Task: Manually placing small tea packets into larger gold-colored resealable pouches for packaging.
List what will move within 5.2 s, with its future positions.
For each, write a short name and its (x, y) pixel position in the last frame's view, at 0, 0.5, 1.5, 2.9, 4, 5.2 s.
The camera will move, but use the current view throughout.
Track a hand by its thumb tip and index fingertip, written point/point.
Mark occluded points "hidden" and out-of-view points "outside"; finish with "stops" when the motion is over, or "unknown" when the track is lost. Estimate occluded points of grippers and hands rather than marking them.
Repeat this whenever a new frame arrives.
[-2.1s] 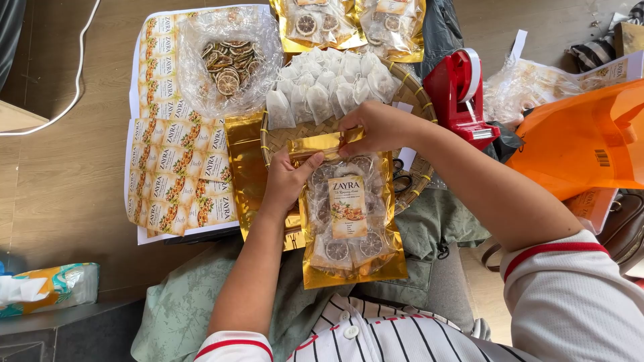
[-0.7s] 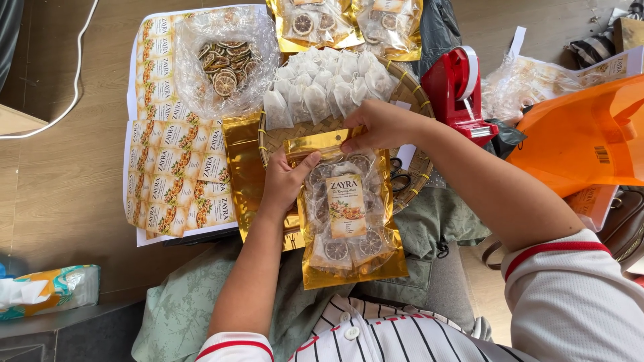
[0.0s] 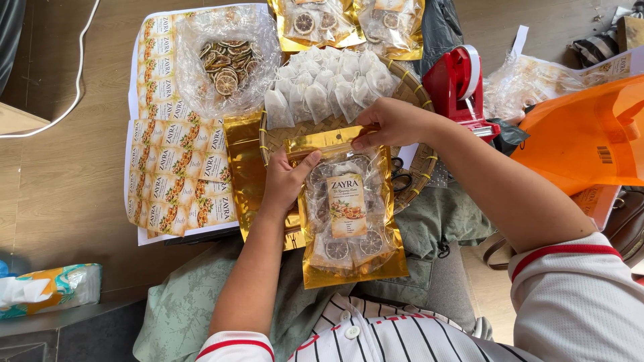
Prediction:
filled gold ZAYRA pouch: (346, 207) (347, 207) (347, 212) (342, 198) (346, 131) outside
left hand: (319, 155)/(318, 147) (319, 155)/(319, 148) (316, 162)/(313, 150) (287, 149)/(293, 168) (308, 157)/(297, 133) (308, 159)/(314, 146)
right hand: (357, 147)/(368, 144) (367, 144)/(380, 144) (370, 154)/(373, 152) (378, 143)/(384, 153) (389, 128)/(384, 99) (387, 21)/outside

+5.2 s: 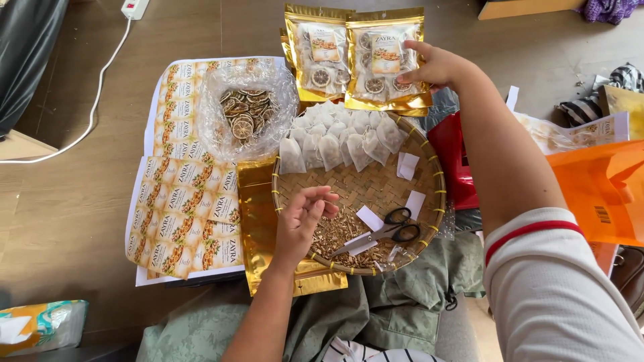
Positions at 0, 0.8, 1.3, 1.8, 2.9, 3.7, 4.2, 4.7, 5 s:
filled gold ZAYRA pouch: (386, 60) (385, 63) (385, 85) stops
left hand: (323, 205)/(329, 192) (325, 204)/(332, 193) (252, 219)/(259, 205) (251, 242)/(246, 229) (300, 245)/(280, 216) (300, 247)/(285, 232) (300, 249)/(286, 232) (298, 250)/(284, 232) (301, 254)/(285, 233)
right hand: (399, 80)/(405, 42) (384, 98)/(383, 54) (342, 248)/(320, 207) (383, 227)/(380, 214) (429, 221)/(435, 199) (430, 134)/(427, 135) (424, 127)/(420, 123) (423, 125)/(421, 127) (435, 121)/(432, 124)

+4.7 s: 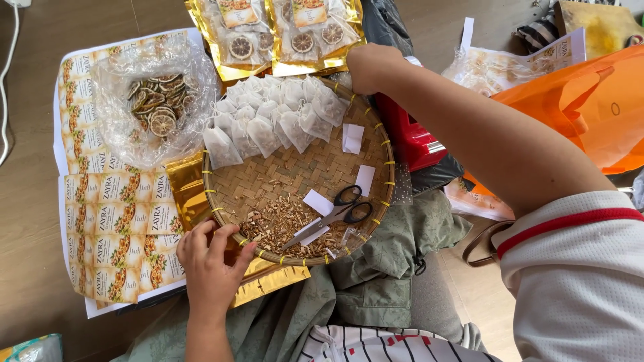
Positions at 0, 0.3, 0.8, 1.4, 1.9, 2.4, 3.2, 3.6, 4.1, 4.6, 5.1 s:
stack of translucent plastic sachets: (344, 79) (349, 82) (338, 156) (261, 210) (273, 207) (263, 208) (249, 198) (246, 200) (227, 195) (256, 200) (250, 198)
single translucent dotted sachet: hidden hidden hidden hidden hidden hidden hidden hidden (302, 230) (334, 174) (325, 179)
left hand: (252, 247)/(235, 230) (255, 251)/(236, 231) (256, 247)/(233, 232) (238, 223)/(231, 216) (248, 238)/(224, 208) (240, 232)/(239, 227) (233, 222)/(229, 212) (230, 223)/(241, 207) (222, 230)/(230, 206) (244, 232)/(252, 212) (243, 231)/(229, 202)
right hand: (366, 83)/(365, 85) (376, 76)/(374, 80) (369, 141)/(373, 139) (281, 229)/(285, 175) (298, 204)/(301, 166) (275, 220)/(266, 185) (257, 174)/(259, 182) (281, 217)/(278, 222) (321, 222)/(323, 225) (354, 172)/(366, 150) (348, 172)/(356, 151)

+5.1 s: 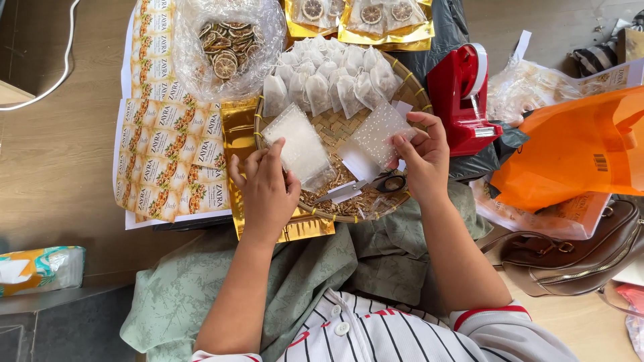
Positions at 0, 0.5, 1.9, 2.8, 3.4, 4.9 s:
stack of translucent plastic sachets: (298, 147) (301, 151) (289, 137) stops
single translucent dotted sachet: (375, 140) (373, 142) (319, 157) (306, 166) (310, 170) (311, 173)
left hand: (287, 175)/(283, 142) (304, 174)/(301, 151) (308, 156)/(307, 155) (319, 195)/(316, 141) (323, 195)/(322, 143) (317, 202)/(313, 148)
right hand: (399, 137)/(411, 118) (396, 140)/(406, 119) (328, 167)/(332, 170) (328, 181)/(321, 174) (331, 185)/(329, 178) (334, 181)/(330, 183)

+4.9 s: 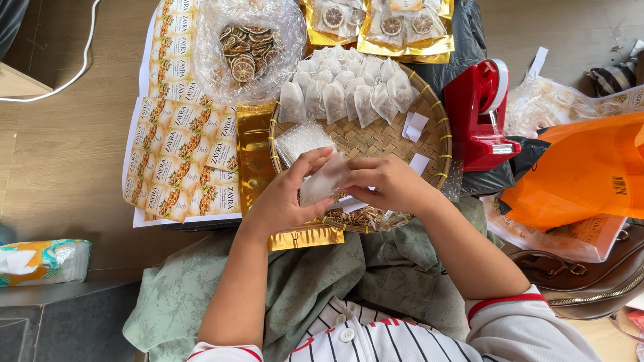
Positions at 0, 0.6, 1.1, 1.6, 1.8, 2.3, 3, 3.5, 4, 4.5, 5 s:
single translucent dotted sachet: (324, 179) (327, 174) (323, 160) (326, 148) (325, 146) (321, 149) (325, 153) stops
white tea bag: (364, 105) (364, 105) (364, 105) (364, 110) (367, 103) (362, 118) (357, 129) (354, 136) (354, 133) (346, 140) (346, 143)
left hand: (329, 208)/(328, 153) (332, 207)/(326, 151) (331, 181)/(317, 137) (337, 164)/(313, 124) (337, 166)/(311, 124) (334, 165)/(309, 124) (339, 170)/(321, 150) (334, 172)/(325, 147) (331, 172)/(329, 136) (337, 170)/(328, 129) (334, 168)/(323, 135)
right hand: (346, 188)/(342, 189) (351, 179)/(352, 183) (364, 147)/(353, 146) (371, 118)/(354, 85) (365, 105)/(362, 94) (365, 118)/(374, 101) (359, 128)/(373, 117) (360, 136)/(371, 124) (358, 134)/(366, 121) (353, 144)/(363, 131) (357, 146)/(359, 130)

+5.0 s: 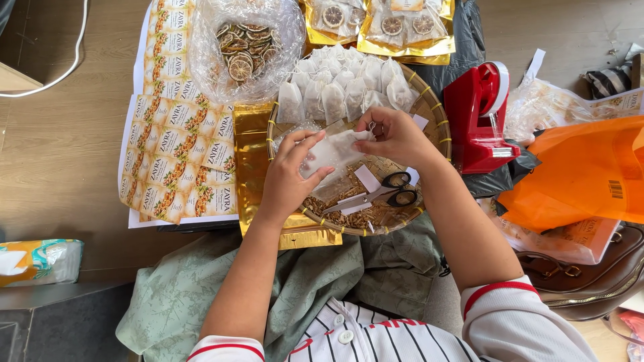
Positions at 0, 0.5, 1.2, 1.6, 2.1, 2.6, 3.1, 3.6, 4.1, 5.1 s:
white tea bag: (346, 146) (345, 144) (341, 145) (334, 151) (334, 153) (333, 155) (331, 159) stops
left hand: (334, 171)/(324, 138) (333, 173)/(325, 136) (325, 164)/(322, 136) (324, 163)/(320, 137) (323, 163)/(307, 123) (329, 178)/(321, 145) (331, 176)/(321, 146) (329, 178)/(325, 150) (335, 180)/(329, 150) (334, 176)/(330, 150)
right hand: (357, 149)/(360, 132) (353, 146)/(357, 131) (353, 147)/(351, 131) (365, 123)/(348, 133) (349, 161)/(350, 132) (348, 159)/(347, 139) (346, 162)/(345, 143) (345, 166)/(343, 155) (344, 168)/(343, 145) (349, 158)/(343, 141)

